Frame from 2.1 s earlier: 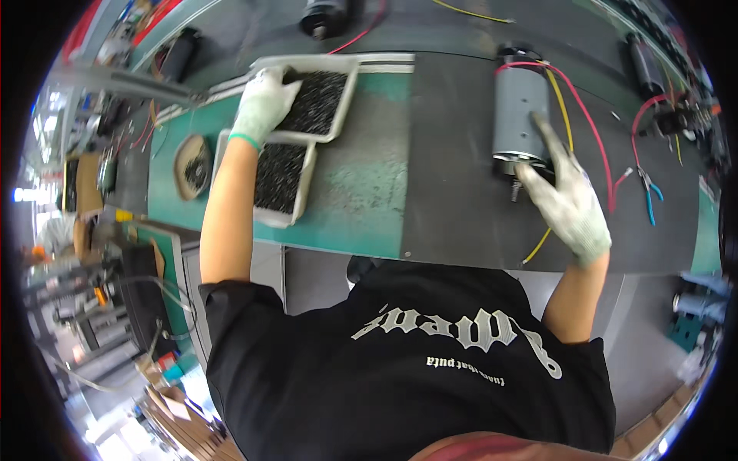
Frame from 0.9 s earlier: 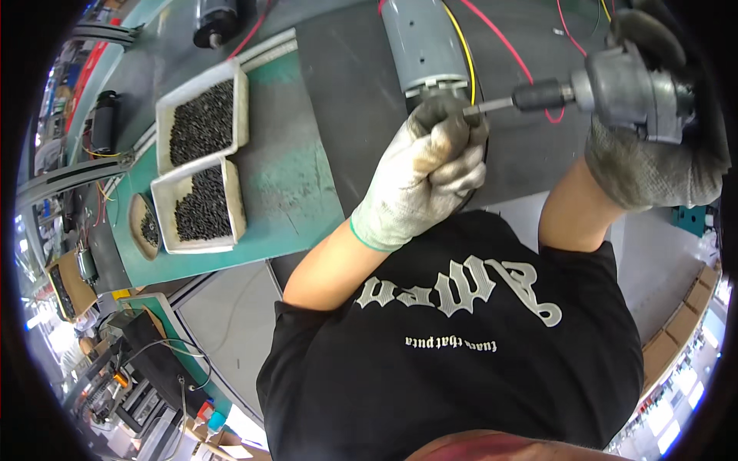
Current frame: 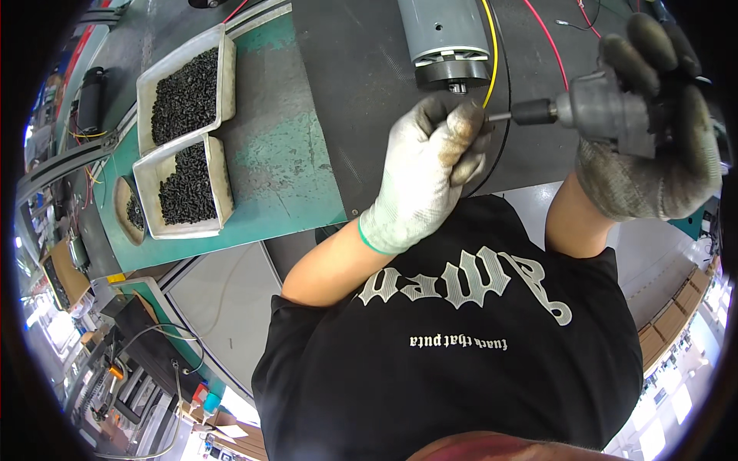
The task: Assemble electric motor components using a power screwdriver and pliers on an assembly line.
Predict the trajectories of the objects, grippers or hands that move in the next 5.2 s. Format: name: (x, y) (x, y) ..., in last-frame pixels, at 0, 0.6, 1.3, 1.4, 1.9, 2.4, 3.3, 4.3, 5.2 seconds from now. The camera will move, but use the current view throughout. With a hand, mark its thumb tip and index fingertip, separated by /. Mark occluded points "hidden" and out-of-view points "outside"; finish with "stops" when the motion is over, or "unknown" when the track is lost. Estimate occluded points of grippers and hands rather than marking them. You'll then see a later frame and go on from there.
gray motor with red and yellow wires: (443, 16) (447, 29) (449, 36) (445, 37) (450, 42) (428, 12) (439, 14) stops
pneumatic power screwdriver: (623, 113) (612, 78) (596, 81) (596, 76) (576, 79) (602, 85) (631, 93) (623, 92) (630, 96)
small black screw: (479, 100) (482, 97) (462, 86) (458, 86) hidden hidden hidden hidden hidden
left hand: (459, 100)/(475, 119) (445, 101)/(459, 98) (447, 99)/(465, 103) (446, 100)/(466, 104) (453, 96)/(474, 104) (459, 111)/(454, 109) (168, 175)/(159, 163) (157, 178)/(156, 178) (168, 167)/(163, 162)
right hand: (683, 144)/(670, 71) (629, 48)/(641, 14) (593, 38)/(622, 10) (593, 37)/(621, 9) (551, 64)/outside unknown

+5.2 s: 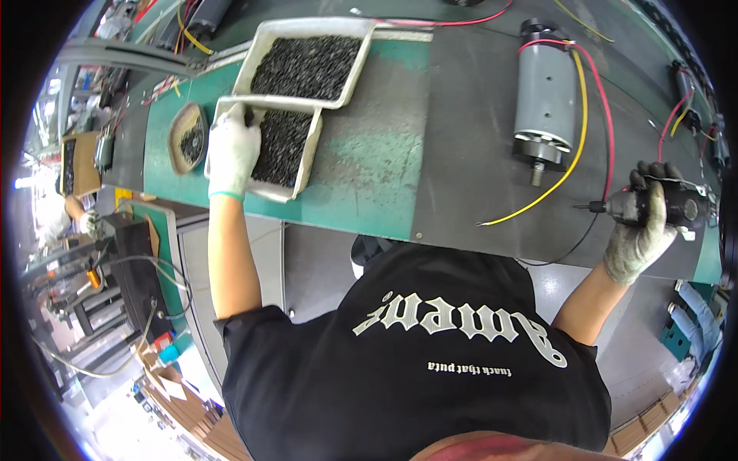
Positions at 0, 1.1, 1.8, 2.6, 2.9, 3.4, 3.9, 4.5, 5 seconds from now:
gray motor with red and yellow wires: (545, 96) (545, 96) (545, 96) (550, 129) (555, 116) (534, 98) (550, 101) stops
pneumatic power screwdriver: (657, 207) (676, 238) (640, 209) (626, 178) (649, 179) (709, 218) hidden hidden hidden
blue-handled pliers: hidden hidden hidden hidden (659, 234) (659, 234) (666, 193) (668, 204) (664, 167)
left hand: (249, 121)/(245, 113) (537, 180)/(553, 190) (524, 170)/(533, 200) (547, 180)/(551, 184) (546, 181)/(554, 186) (519, 166)/(539, 189) (182, 138)/(178, 136) (193, 122)/(188, 118) (178, 126)/(177, 119)
right hand: (654, 187)/(664, 166) (695, 237)/(713, 209) (674, 187)/(691, 158) (613, 141)/(644, 116) (622, 144)/(644, 123) (704, 192)/(720, 205) (667, 203)/(676, 192) (672, 214)/(673, 209) (683, 186)/(673, 162)

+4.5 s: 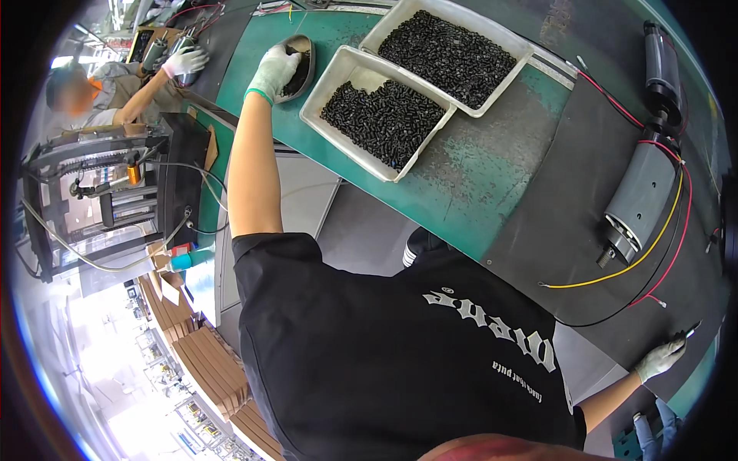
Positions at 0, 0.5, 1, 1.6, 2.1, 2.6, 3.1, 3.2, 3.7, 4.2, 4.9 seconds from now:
gray motor with red and yellow wires: (641, 194) (641, 194) (641, 194) (641, 194) (641, 194) (641, 194) (641, 194) (641, 194) (644, 209) (658, 301) (641, 297)
blue-handled pliers: (683, 338) (696, 314) (694, 324) (694, 310) (694, 302) (695, 329) (696, 321) (699, 293) (707, 262) hidden (687, 285)
small retaining ring: hidden hidden hidden hidden hidden (688, 250) (679, 229) (681, 213) (681, 261) (674, 310) hidden
left hand: (298, 53)/(294, 47) (283, 52)/(284, 45) (287, 47)/(285, 44) (285, 49)/(290, 47) (412, 60)/(430, 56) (671, 242)/(684, 234) (673, 233)/(672, 207) (681, 219)/(674, 172) (696, 179)/(670, 124) (626, 370)/(708, 310) (640, 370)/(709, 324)
right hand: (682, 341)/(684, 337) (701, 326)/(704, 300) (693, 319)/(694, 302) (693, 313)/(691, 292) (676, 291)/(701, 267) (675, 310)/(715, 266) (680, 303)/(714, 260) (688, 280)/(716, 245) (697, 248)/(695, 229) unknown

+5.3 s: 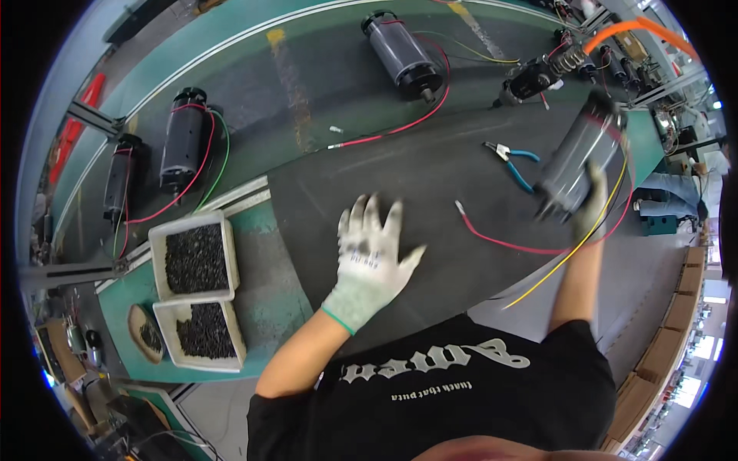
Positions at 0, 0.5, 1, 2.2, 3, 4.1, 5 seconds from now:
gray motor with red and yellow wires: (580, 156) (518, 37) (477, 36) hidden hidden hidden hidden
gray motor with red and green wires: (402, 54) (402, 54) (385, 48) (344, 214) (344, 214) (365, 243) (368, 247)
pneumatic power screwdriver: (533, 81) (533, 81) (533, 81) (533, 81) (563, 252) (451, 263) (433, 277)
small black screw: hidden hidden hidden hidden (341, 299) (389, 287) (368, 291)
left hand: (422, 252)/(405, 204) (422, 265)/(407, 221) (405, 262)/(387, 223) (180, 241)/(171, 228) (316, 307)/(341, 288) (371, 283)/(383, 278) (377, 281)/(386, 282)
right hand: (589, 161)/(572, 147) (513, 33)/(520, 36) (380, 61)/(379, 38) (411, 260)/(411, 205) (581, 210)/(593, 170) (489, 243)/(486, 192) (453, 247)/(456, 199)

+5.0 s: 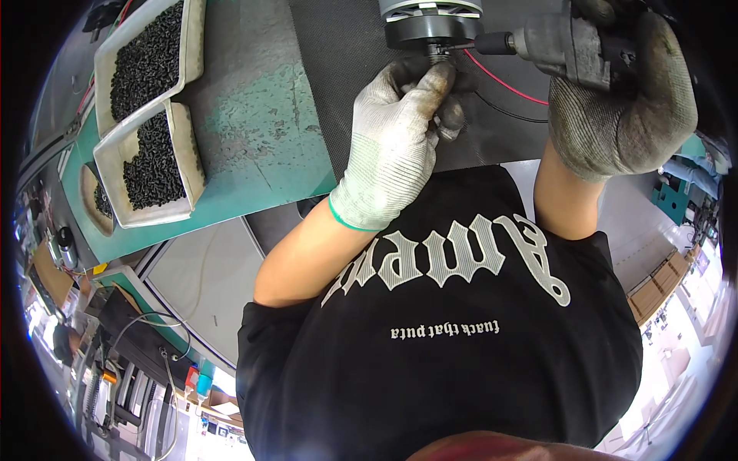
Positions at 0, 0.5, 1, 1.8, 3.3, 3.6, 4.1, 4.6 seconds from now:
gray motor with red and green wires: (430, 9) (435, 6) outside outside outside outside outside outside
pneumatic power screwdriver: (605, 52) hidden hidden (658, 74) (641, 128) (622, 60) (613, 67) (597, 37)
small black screw: hidden hidden hidden hidden (484, 125) (449, 48) (442, 50) hidden
left hand: (437, 61)/(444, 73) (448, 65)/(445, 69) (404, 79)/(413, 89) (129, 149)/(123, 150) (454, 101)/(485, 137) (420, 61)/(436, 69) (433, 64)/(454, 78) (445, 57)/(463, 74)

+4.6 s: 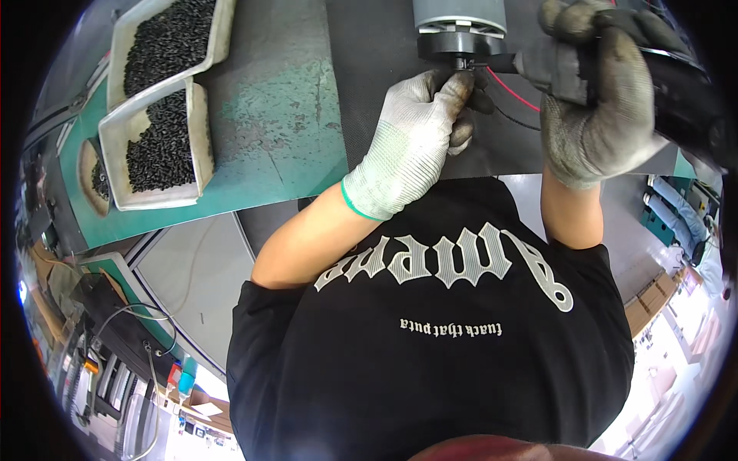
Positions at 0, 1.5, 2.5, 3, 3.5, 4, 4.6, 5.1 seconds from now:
gray motor with red and green wires: (459, 12) outside outside outside outside outside outside (611, 105)
blue-handled pliers: hidden (636, 89) (625, 70) (650, 75) (543, 19) (550, 8) outside (658, 111)
left hand: (469, 76)/(482, 94) (255, 128)/(255, 127) (99, 157)/(97, 155) (76, 186)/(79, 180) unknown
right hand: (610, 45)/(636, 9) (632, 78)/(640, 75) (627, 75)/(630, 77) (642, 80)/(641, 67) unknown

